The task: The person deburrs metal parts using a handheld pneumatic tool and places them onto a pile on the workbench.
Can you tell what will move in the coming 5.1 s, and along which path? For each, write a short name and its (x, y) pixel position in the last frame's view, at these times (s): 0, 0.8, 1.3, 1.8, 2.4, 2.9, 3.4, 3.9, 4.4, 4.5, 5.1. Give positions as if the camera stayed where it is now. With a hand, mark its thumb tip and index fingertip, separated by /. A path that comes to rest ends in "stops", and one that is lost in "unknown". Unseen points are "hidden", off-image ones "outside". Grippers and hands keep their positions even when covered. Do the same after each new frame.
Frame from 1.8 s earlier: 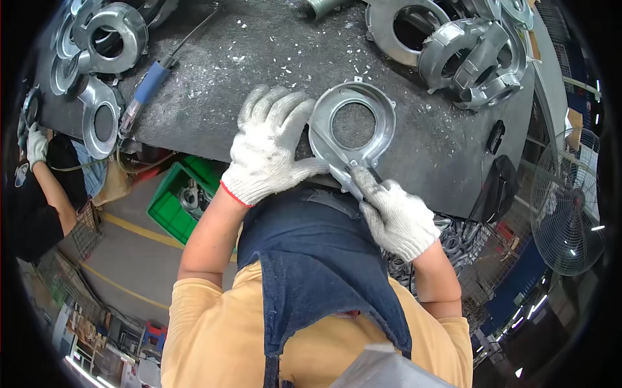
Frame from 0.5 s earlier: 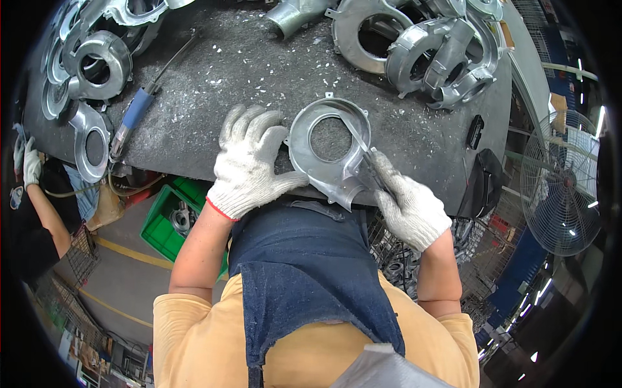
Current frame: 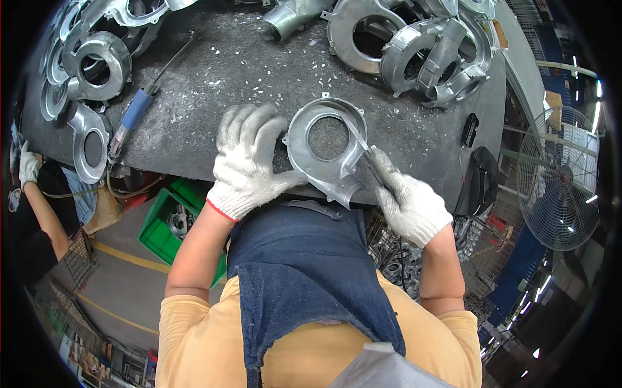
silver cast metal ring housing: (328, 146) (336, 153) (335, 152) (320, 149) (328, 149) (323, 151) (315, 152) (318, 154) (332, 160) (331, 162) (344, 165)
flat hand file with taped handle: (366, 153) (373, 165) (370, 164) (404, 193) (373, 169) (358, 179) (370, 163) (392, 165) (361, 177) (357, 187) (378, 185)
left hand: (305, 173)/(284, 127) (325, 198)/(315, 183) (323, 198)/(315, 183) (323, 197)/(308, 198) (323, 184)/(319, 194) (308, 185)/(309, 194) (294, 187)/(292, 192) (290, 175)/(279, 186) (317, 188)/(317, 198) (323, 191)/(319, 200) (352, 201)/(345, 211)
right hand: (383, 192)/(378, 155) (381, 206)/(382, 164) (380, 205)/(381, 163) (380, 212)/(396, 186) (369, 193)/(377, 181) (359, 201)/(369, 182) (366, 194)/(376, 176) (381, 197)/(397, 175) (362, 208)/(372, 188) (360, 220)/(359, 203) (382, 208)/(396, 190)

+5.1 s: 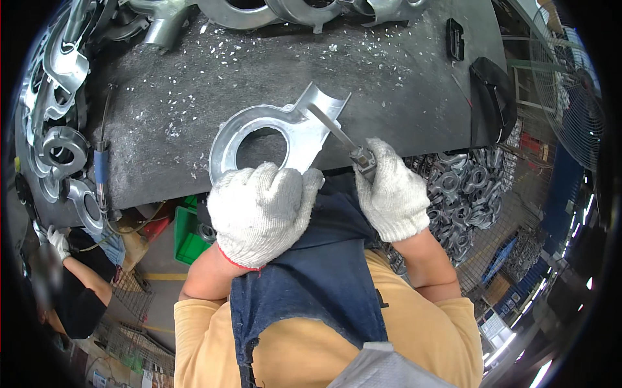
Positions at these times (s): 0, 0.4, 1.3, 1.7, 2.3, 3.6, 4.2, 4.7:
silver cast metal ring housing: (275, 139) (272, 140) (265, 133) (263, 130) (260, 145) (266, 129) (260, 142) (245, 138)
flat hand file with taped handle: (347, 143) (353, 142) (307, 166) (295, 151) (331, 215) (305, 173) (294, 199) (302, 207)
left hand: (302, 176)/(293, 191) (300, 178)/(281, 201) (291, 194)/(257, 180) (282, 193)/(241, 176) (271, 216)/(244, 188) (269, 203)/(241, 158) (262, 211)/(250, 192) (276, 194)/(261, 184)
right hand: (362, 168)/(371, 142) (364, 163)/(372, 139) (325, 187)/(333, 163) (311, 174)/(319, 147) (366, 221)/(339, 216) (330, 180)/(335, 166) (313, 225)/(303, 212) (321, 225)/(309, 211)

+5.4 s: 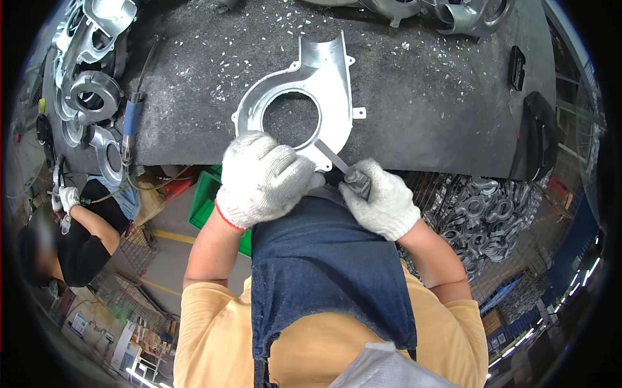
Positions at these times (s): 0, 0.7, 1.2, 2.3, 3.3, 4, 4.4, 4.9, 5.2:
silver cast metal ring housing: (299, 105) (304, 106) (301, 109) (292, 103) (289, 115) (296, 145) (306, 140) (322, 134) (322, 132)
flat hand file with taped handle: (343, 167) (369, 155) (357, 177) (357, 160) (377, 186) (347, 211) (365, 206) (371, 186) (358, 181)
left hand: (308, 183)/(299, 168) (350, 167)/(331, 176) (349, 189)/(323, 175) (343, 165)/(317, 173) (288, 192)/(276, 174) (294, 232)/(283, 189) (300, 222)/(295, 182) (322, 221)/(307, 162) (309, 219)/(296, 155)
right hand: (343, 189)/(351, 172) (377, 159)/(388, 138) (362, 201)/(357, 181) (370, 165)/(372, 151) (359, 213)/(356, 199) (367, 237)/(353, 222) (397, 227)/(383, 212) (400, 193)/(406, 179) (373, 185)/(381, 175)

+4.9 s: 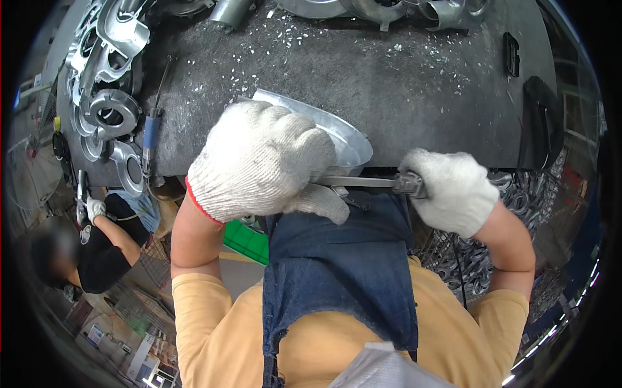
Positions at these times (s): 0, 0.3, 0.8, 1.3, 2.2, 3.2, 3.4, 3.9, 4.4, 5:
silver cast metal ring housing: (326, 134) (326, 132) (316, 139) (296, 119) (303, 110) (305, 126) (301, 126) (301, 119) (312, 122) (312, 134)
flat hand file with taped handle: (379, 182) (366, 178) (345, 174) (348, 199) (376, 154) (361, 158) (363, 159) (368, 181) (381, 170) (366, 184)
left hand: (331, 214)/(313, 160) (319, 213)/(303, 153) (327, 209)/(300, 172) (323, 191)/(309, 174) (313, 163)/(311, 145) (351, 162)/(335, 172) (352, 168)/(325, 177) (348, 185)/(327, 166) (278, 177)/(275, 147) (263, 166)/(268, 145)
right hand: (407, 187)/(412, 173) (381, 182)/(387, 171) (350, 177)/(356, 163) (363, 225)/(357, 214) (368, 179)/(375, 165) (375, 166)/(377, 152) (375, 164)/(375, 148) (371, 215)/(365, 205) (367, 205)/(366, 194) (376, 197)/(372, 186)

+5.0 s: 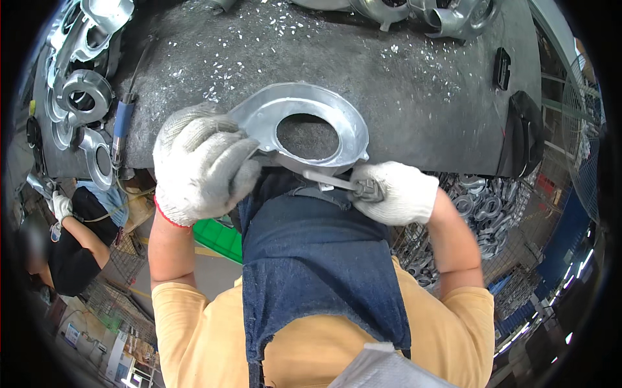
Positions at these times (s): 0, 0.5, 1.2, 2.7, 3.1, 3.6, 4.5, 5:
silver cast metal ring housing: (299, 131) (310, 135) (320, 127) (343, 136) (351, 133) (353, 131) (328, 142) (328, 141)
flat hand file with taped handle: (348, 185) (361, 195) (371, 180) (344, 171) (370, 163) (370, 157) (320, 220) (319, 207)
left hand: (243, 163)/(251, 141) (269, 180)/(267, 157) (269, 153)/(274, 133) (328, 193)/(329, 178) (350, 198)/(348, 179) (353, 196)/(350, 174) (302, 204)/(305, 182) (296, 197)/(303, 178)
right hand: (359, 199)/(354, 187) (386, 216)/(374, 194) (389, 182)/(394, 172) (334, 209)/(340, 187) (367, 176)/(382, 160) (372, 175)/(386, 160) (330, 251)/(322, 235) (322, 230)/(322, 214)

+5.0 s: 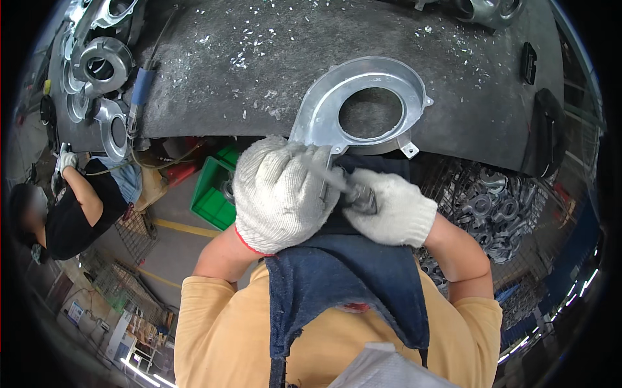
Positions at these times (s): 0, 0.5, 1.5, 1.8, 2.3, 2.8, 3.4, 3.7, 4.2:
silver cast metal ring housing: (362, 112) (362, 110) (331, 98) (338, 104) (342, 100) (363, 78) (383, 93) (373, 88) (223, 211)
flat hand file with taped handle: (345, 186) (347, 182) (350, 159) (371, 163) (386, 146) (391, 171) (400, 156) (431, 164) (486, 154)
left hand: (324, 171)/(334, 148) (321, 170)/(327, 153) (282, 140)/(279, 131) (281, 147)/(282, 135) (295, 142)/(289, 135) (344, 128)/(335, 126) (373, 153)/(367, 147) (362, 144)/(357, 145) (202, 228)/(198, 232)
right hand: (348, 210)/(348, 194) (348, 210)/(348, 192) (329, 196)/(332, 175) (342, 164)/(346, 157) (363, 161)/(365, 162) (377, 212)/(384, 193) (396, 185)/(412, 152) (405, 187)/(422, 155) (473, 168)/(459, 153)

